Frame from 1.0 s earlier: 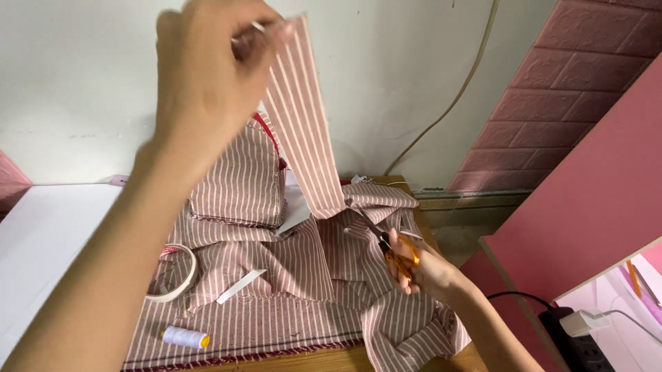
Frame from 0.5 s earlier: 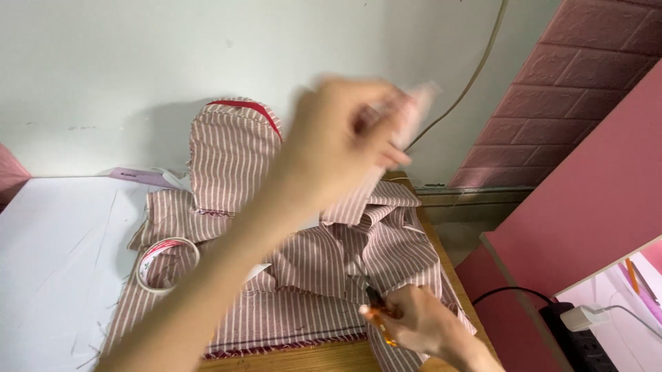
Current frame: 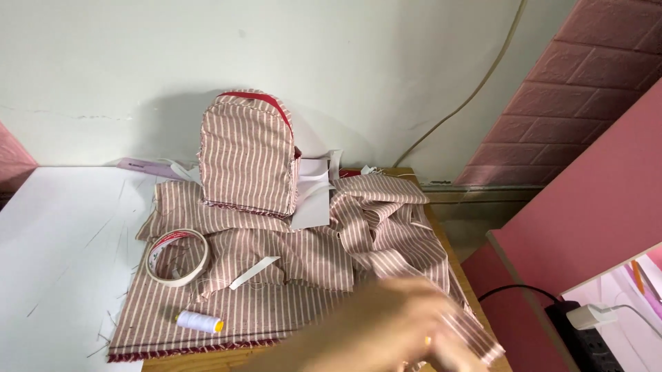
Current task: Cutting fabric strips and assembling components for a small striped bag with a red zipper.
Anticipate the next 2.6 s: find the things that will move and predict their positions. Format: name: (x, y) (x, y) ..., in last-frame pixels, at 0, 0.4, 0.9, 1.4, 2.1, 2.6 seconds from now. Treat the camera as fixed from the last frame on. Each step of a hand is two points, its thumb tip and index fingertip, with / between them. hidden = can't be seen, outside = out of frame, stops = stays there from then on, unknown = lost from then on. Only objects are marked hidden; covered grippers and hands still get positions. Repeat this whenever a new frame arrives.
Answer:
orange-handled scissors: (384, 308) (385, 315) (359, 301) (341, 296) (346, 285) (346, 284)
crumpled striped fabric piece: (300, 258) (300, 258) (299, 260) (285, 253) (279, 249) (278, 250)
left hand: (421, 331)/(433, 306) (290, 277)/(304, 262) (307, 281)/(325, 243) (318, 262)/(329, 249) (327, 262)/(332, 249) (319, 263)/(334, 246)
right hand: (395, 306)/(392, 349) (397, 283)/(373, 345) (361, 270)/(350, 333) (330, 272)/(329, 323) (334, 262)/(334, 314) (337, 264)/(337, 310)

